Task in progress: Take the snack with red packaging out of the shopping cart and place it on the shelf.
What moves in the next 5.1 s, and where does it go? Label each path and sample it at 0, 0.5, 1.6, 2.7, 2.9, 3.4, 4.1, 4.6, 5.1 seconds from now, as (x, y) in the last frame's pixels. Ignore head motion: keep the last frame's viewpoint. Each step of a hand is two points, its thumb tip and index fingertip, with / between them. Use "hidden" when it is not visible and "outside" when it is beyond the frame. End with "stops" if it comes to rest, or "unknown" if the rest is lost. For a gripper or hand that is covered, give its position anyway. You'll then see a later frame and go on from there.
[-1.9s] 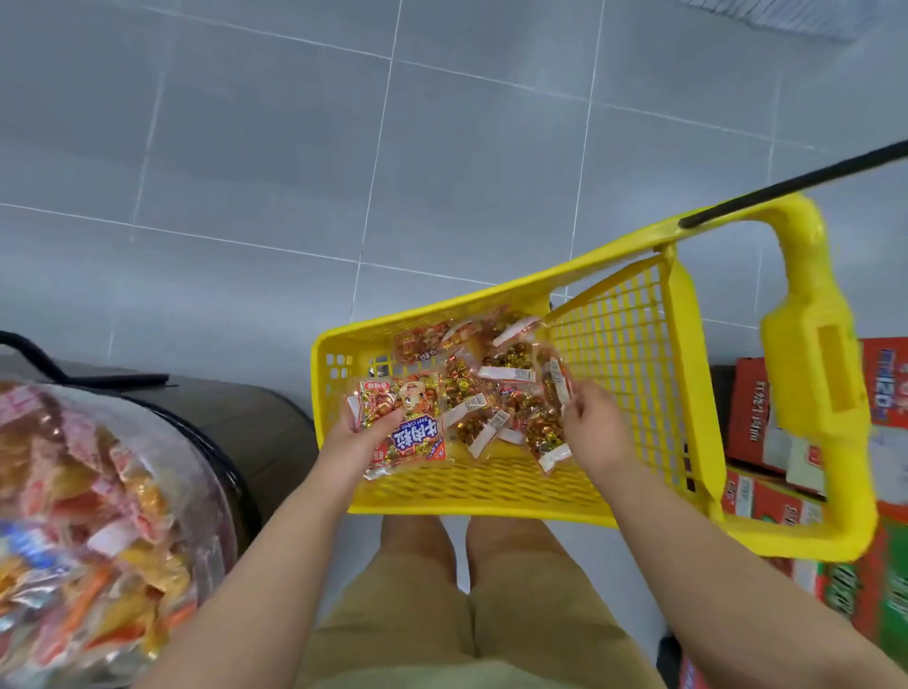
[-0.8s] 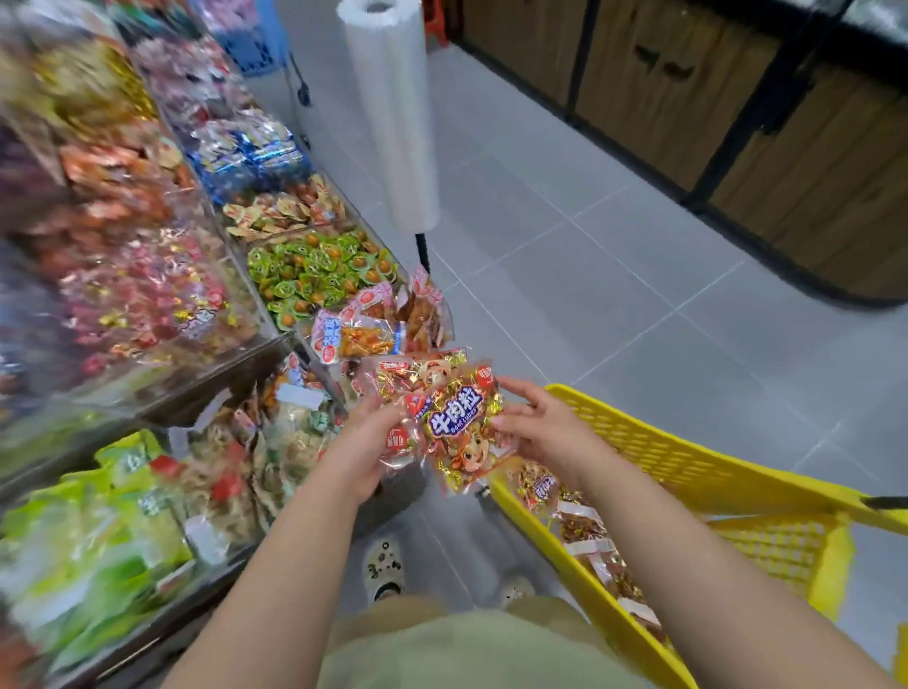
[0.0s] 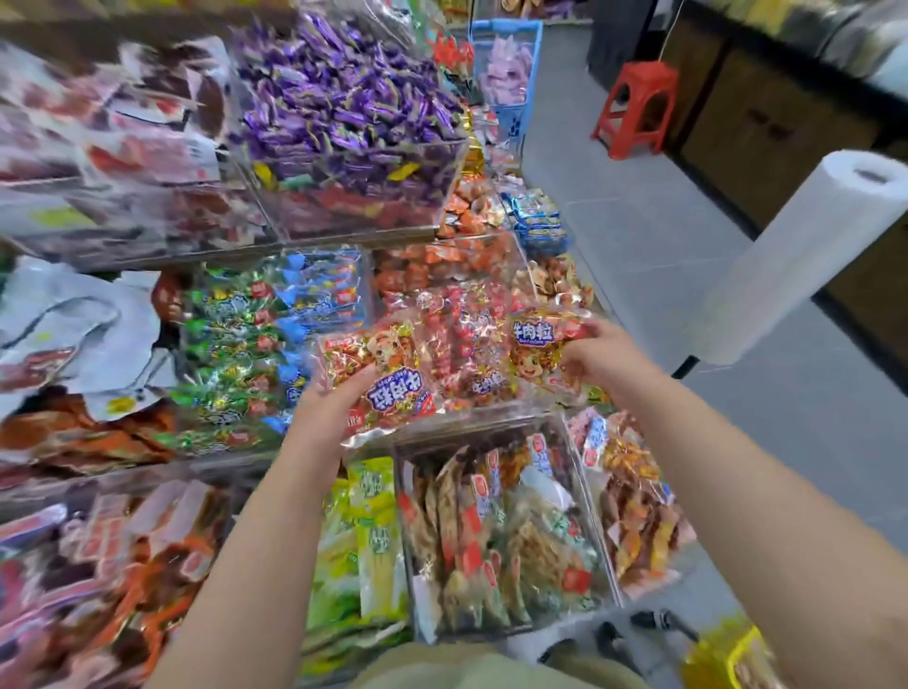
red beef snack packet: (548, 349) (488, 359) (486, 388) (498, 396) stops
red beef snack packet: (377, 376) (371, 340) (377, 334) (396, 318) (398, 317) (460, 273) (411, 274) hidden hidden
red beef snack packet: hidden hidden hidden hidden (341, 317) (344, 314) (309, 278) (360, 269) (419, 272)
left hand: (373, 366)/(344, 348) (367, 323)/(348, 317) (371, 323)/(361, 317) (369, 287)/(357, 312) (370, 292)/(348, 316) (345, 306)/(320, 306) (309, 303)/(299, 278) (340, 287)/(332, 274) (392, 326)/(339, 272)
right hand: (564, 366)/(563, 350) (495, 370)/(502, 317) (506, 383)/(476, 379) (433, 330)/(433, 325) (442, 340)/(439, 346) (446, 294)/(469, 289) (436, 270)/(463, 259) (423, 266)/(420, 292) (446, 272)/(442, 259)

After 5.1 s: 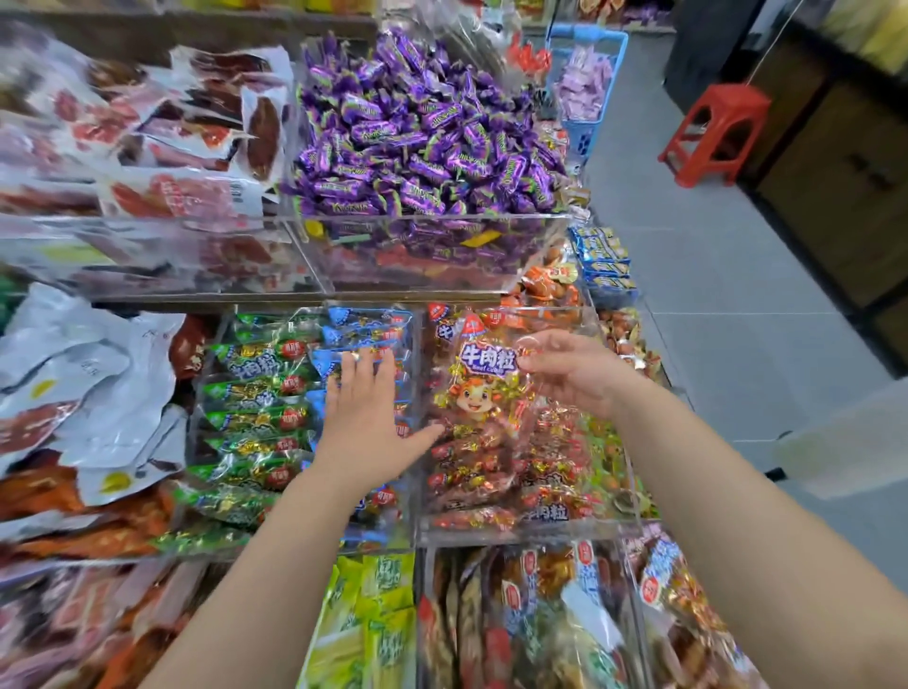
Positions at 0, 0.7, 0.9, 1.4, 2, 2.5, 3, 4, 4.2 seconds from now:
red beef snack packet: (487, 375) (468, 350) (464, 345) (463, 354) (463, 354) hidden hidden hidden hidden
left hand: (441, 420)/(386, 342) (432, 416)/(381, 345) (431, 415)/(382, 345) (434, 414)/(383, 355) outside outside outside outside outside
right hand: (517, 370)/(512, 349) (468, 372)/(516, 322) (464, 362)/(506, 312) (541, 413)/(536, 403) outside outside outside outside outside

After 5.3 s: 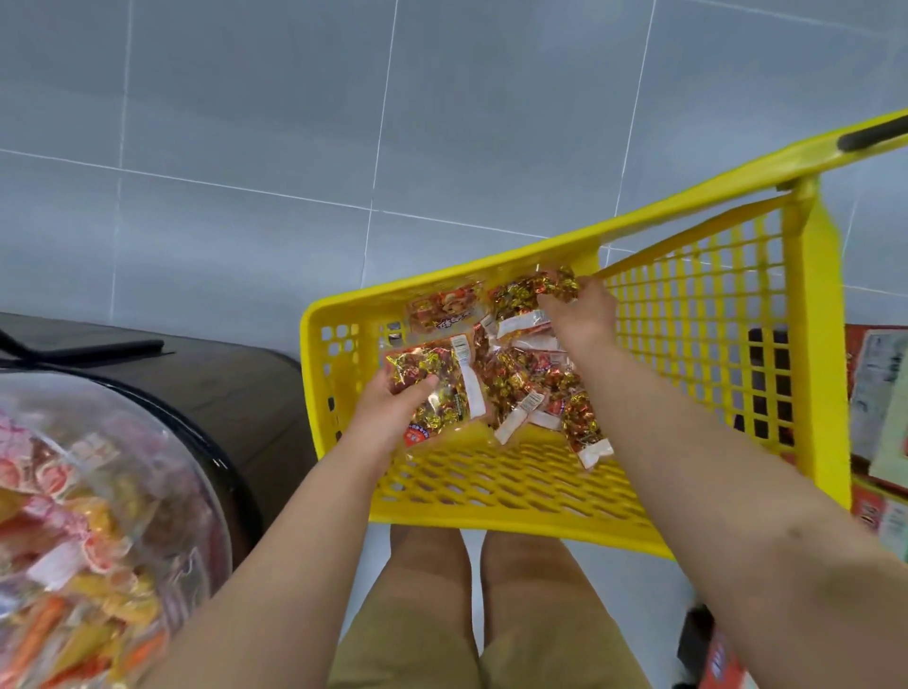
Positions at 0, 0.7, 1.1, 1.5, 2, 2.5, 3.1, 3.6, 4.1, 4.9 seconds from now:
red beef snack packet: (437, 384) (447, 392) (427, 399) (411, 414) hidden hidden hidden hidden hidden hidden
red beef snack packet: (528, 300) (489, 357) (446, 372) (429, 390) (425, 391) (296, 496) outside outside outside outside
red beef snack packet: (556, 295) (556, 295) (556, 295) (547, 300) (555, 358) outside outside outside outside outside
left hand: (437, 379)/(423, 360) (427, 338)/(445, 345) (441, 352)/(417, 345) (423, 374)/(404, 362) (423, 381)/(383, 356) (193, 656)/(157, 611) outside outside unknown
right hand: (538, 297)/(566, 287) (502, 413)/(492, 371) (465, 413)/(459, 366) (556, 294)/(587, 300) (559, 358)/(573, 364) (388, 546)/(350, 565) outside outside outside outside

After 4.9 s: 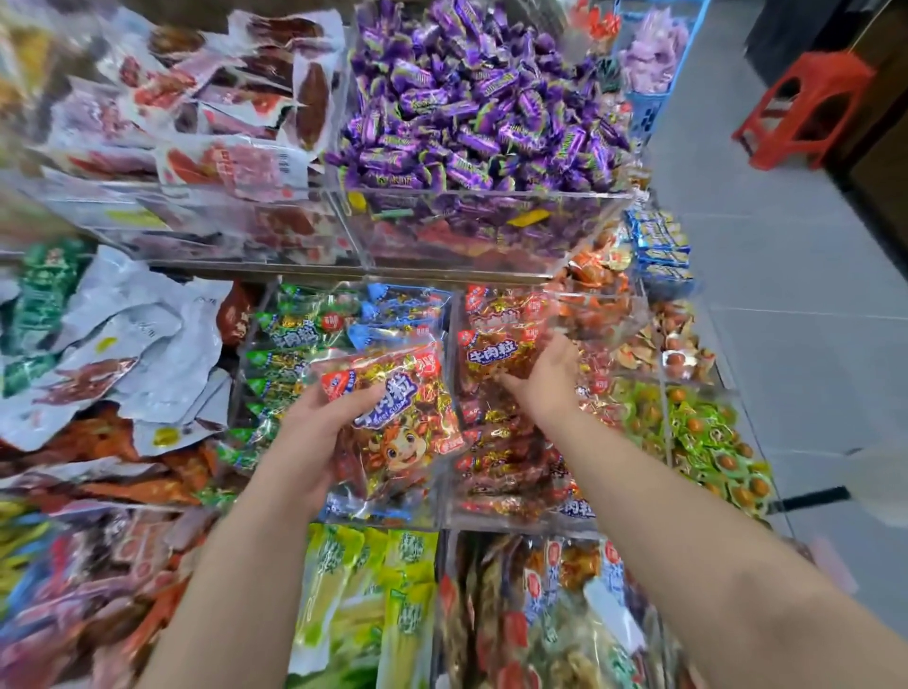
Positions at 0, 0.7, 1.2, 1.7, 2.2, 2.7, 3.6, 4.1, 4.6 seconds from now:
red beef snack packet: hidden hidden (476, 446) (384, 390) (389, 381) (391, 383) (398, 383) (423, 377) (490, 413)
red beef snack packet: (393, 415) (405, 421) (448, 417) (522, 434) (503, 388) (502, 360) (500, 389) (510, 400) hidden
red beef snack packet: (499, 358) (497, 362) (495, 338) stops
left hand: (383, 396)/(375, 378) (398, 401)/(387, 381) (445, 385)/(415, 385) (369, 348)/(339, 339) (371, 345)/(332, 331) (374, 345)/(337, 330) (378, 347)/(345, 339) (398, 339)/(389, 344) (474, 372)/(473, 365)
right hand: (496, 372)/(545, 336) (521, 341)/(540, 351) (533, 391)/(532, 397) (542, 435)/(546, 416) (510, 369)/(529, 342) (509, 346)/(540, 325) (505, 372)/(547, 348) (533, 379)/(543, 357) (503, 454)/(486, 418)

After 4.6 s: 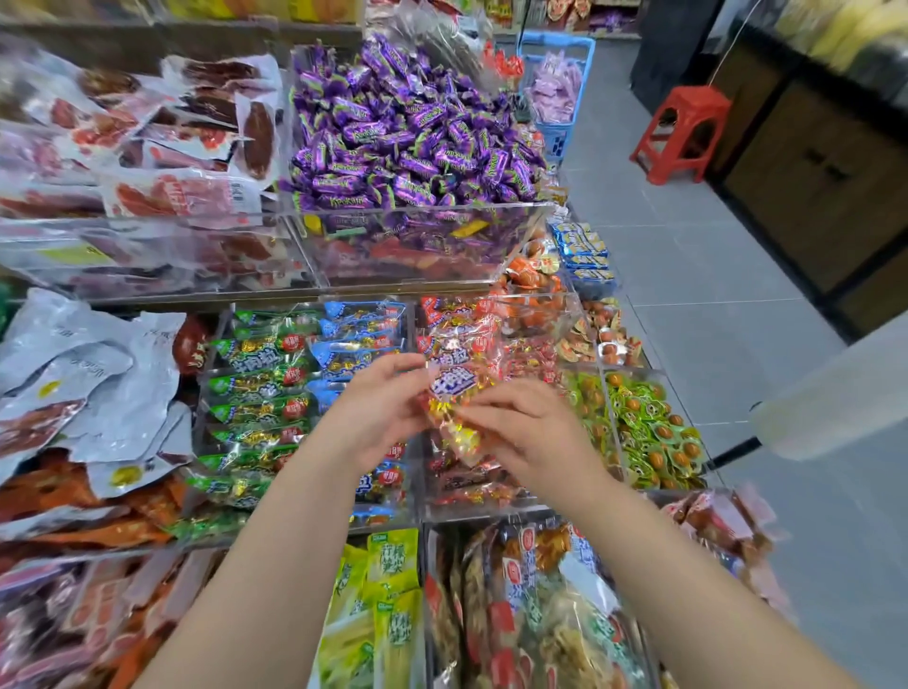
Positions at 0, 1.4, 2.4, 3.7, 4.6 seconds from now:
left hand: (438, 366)/(435, 362) (474, 408)/(462, 305) (455, 409)/(458, 302) outside outside
right hand: (474, 433)/(455, 402) (462, 385)/(488, 355) (484, 306)/(489, 306) outside outside

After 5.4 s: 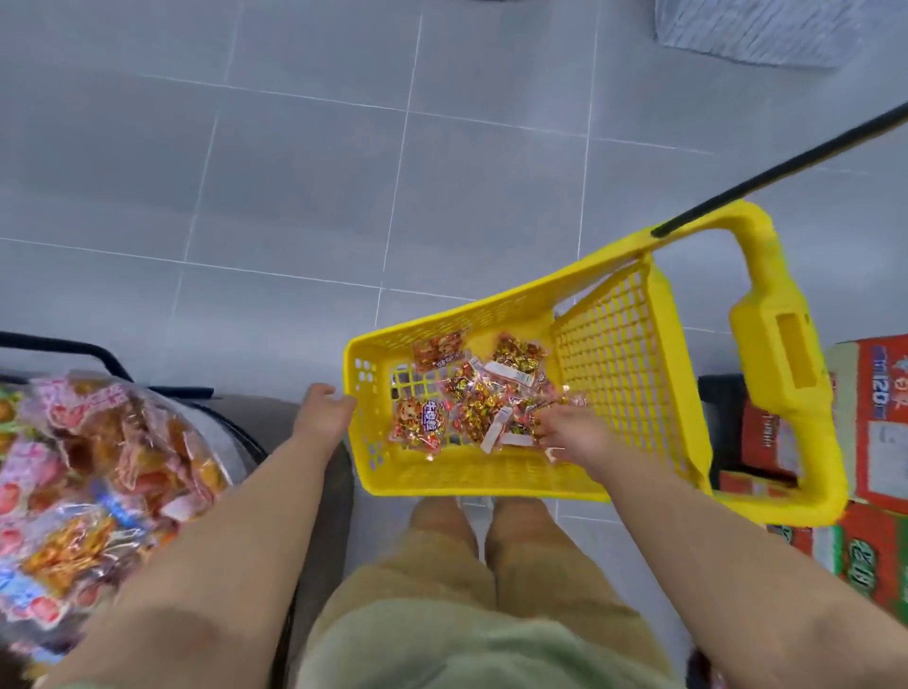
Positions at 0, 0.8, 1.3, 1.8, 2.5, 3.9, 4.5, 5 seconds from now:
red beef snack packet: (484, 415) (475, 413) (473, 399) (447, 416) (442, 423) (401, 432) (300, 564) outside
red beef snack packet: (560, 412) (560, 412) (560, 412) (545, 420) (532, 388) (414, 406) (300, 504) outside
red beef snack packet: hidden hidden hidden (513, 415) (513, 415) (511, 396) (380, 422) outside
left hand: (352, 406)/(345, 403) (358, 388)/(360, 407) (480, 391)/(461, 389) (446, 409)/(438, 403) (439, 413)/(438, 410) (415, 412)/(404, 399) (306, 527)/(296, 469) outside
right hand: (541, 419)/(538, 422) (478, 407)/(495, 417) (495, 393)/(493, 402) (522, 428)/(575, 393) (524, 387)/(529, 381) (522, 416)/(522, 392) (380, 486)/(355, 361) outside

